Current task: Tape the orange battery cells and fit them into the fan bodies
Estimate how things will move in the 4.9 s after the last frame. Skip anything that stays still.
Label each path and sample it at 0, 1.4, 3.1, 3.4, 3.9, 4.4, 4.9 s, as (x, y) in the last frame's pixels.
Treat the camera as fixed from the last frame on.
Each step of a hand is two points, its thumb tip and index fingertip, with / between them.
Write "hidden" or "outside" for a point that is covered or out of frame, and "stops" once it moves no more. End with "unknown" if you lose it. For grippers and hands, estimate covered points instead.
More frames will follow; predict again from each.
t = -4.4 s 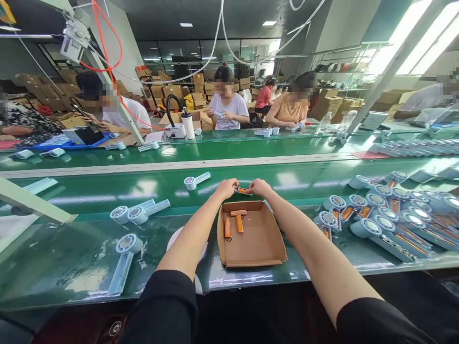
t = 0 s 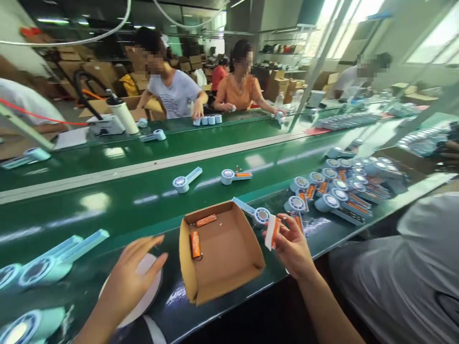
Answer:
light blue fan body: (186, 181) hidden (218, 188) (218, 182) (217, 182) (223, 201) (223, 201)
orange battery cell: (275, 232) (205, 184) (223, 185) (223, 181) (225, 188) (230, 200) (230, 200)
orange battery cell: (206, 221) (206, 221) (206, 221) (206, 221) (206, 221) (200, 227) (197, 258)
right hand: (273, 235)/(275, 218) (211, 189)/(209, 186) (228, 184)/(225, 182) (224, 185)/(221, 185) (222, 187)/(223, 184) (207, 227)/(208, 230) (195, 278)/(193, 243)

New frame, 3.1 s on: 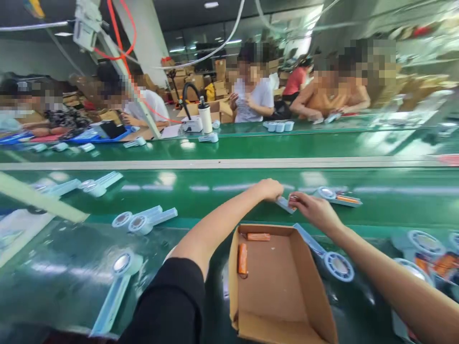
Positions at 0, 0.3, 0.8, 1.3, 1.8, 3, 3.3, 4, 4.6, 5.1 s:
white tape roll: (172, 260) (172, 260) (172, 260) (172, 260) (196, 278) (227, 287) (224, 284) (222, 279) (201, 284) (173, 272)
light blue fan body: (283, 202) (283, 194) (282, 194) (331, 206) stops
orange battery cell: (293, 202) (291, 197) (312, 200) (346, 206) stops
orange battery cell: (258, 237) (258, 237) (258, 237) (252, 234) (258, 275) (279, 298) (271, 298) (268, 296) (443, 295) (330, 318)
left hand: (277, 198)/(273, 193) (278, 188)/(277, 190) (282, 185)/(282, 187) (218, 238)/(220, 229) (198, 295)/(204, 273) (223, 295)/(240, 285) (214, 296)/(239, 292) (212, 295)/(242, 287) (206, 305)/(207, 286) (175, 214)/(164, 214)
right hand: (291, 198)/(287, 194) (285, 198)/(280, 196) (283, 199)/(283, 196) (258, 237)/(257, 239) (249, 296)/(247, 252) (259, 303)/(258, 282) (256, 311)/(258, 299) (253, 300)/(253, 291) (423, 281)/(403, 265) (338, 318)/(321, 281)

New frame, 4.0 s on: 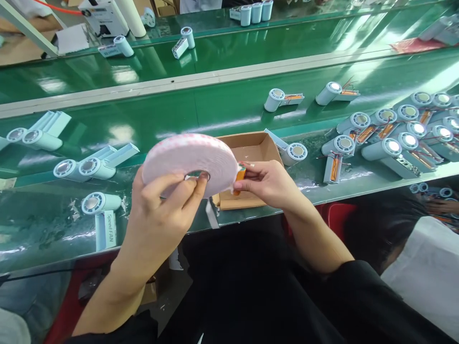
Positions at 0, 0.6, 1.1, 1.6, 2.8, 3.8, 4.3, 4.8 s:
white tape roll: (190, 167) (180, 193) (149, 196) (149, 196) (149, 196) (149, 196) (154, 197) (104, 181)
light blue fan body: (105, 164) (105, 164) (109, 157) (106, 162) (209, 119) (212, 119) (224, 112) (224, 112)
orange battery cell: (239, 179) (375, 115) (289, 171) hidden (220, 111) (218, 114) (237, 116) (237, 116)
left hand: (191, 197)/(216, 181) (192, 211)/(189, 198) (133, 151)/(120, 157) (123, 167)/(123, 162) (210, 118)/(211, 123) (225, 114)/(221, 115) (165, 218)/(162, 197) (148, 203)/(126, 186)
right hand: (228, 188)/(227, 185) (360, 121)/(347, 118) (292, 174)/(282, 161) unknown

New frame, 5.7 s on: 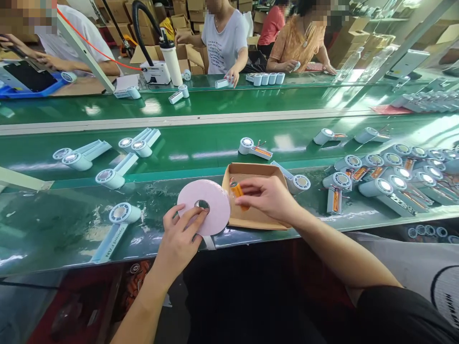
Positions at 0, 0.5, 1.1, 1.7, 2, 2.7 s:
white tape roll: (203, 206) (215, 218) (189, 217) stops
light blue fan body: (119, 225) (119, 225) (133, 202) (217, 158) (219, 156) (224, 152)
orange battery cell: (239, 195) (276, 165) (298, 190) (289, 162) (245, 145) (230, 155)
left hand: (191, 225)/(206, 212) (214, 235)/(220, 217) (141, 219)/(146, 213) (209, 168)/(213, 164) unknown
right hand: (234, 204)/(232, 193) (275, 164)/(277, 163) (298, 186)/(307, 179) (292, 161)/(290, 152) (242, 147)/(239, 137) (226, 158)/(227, 157)

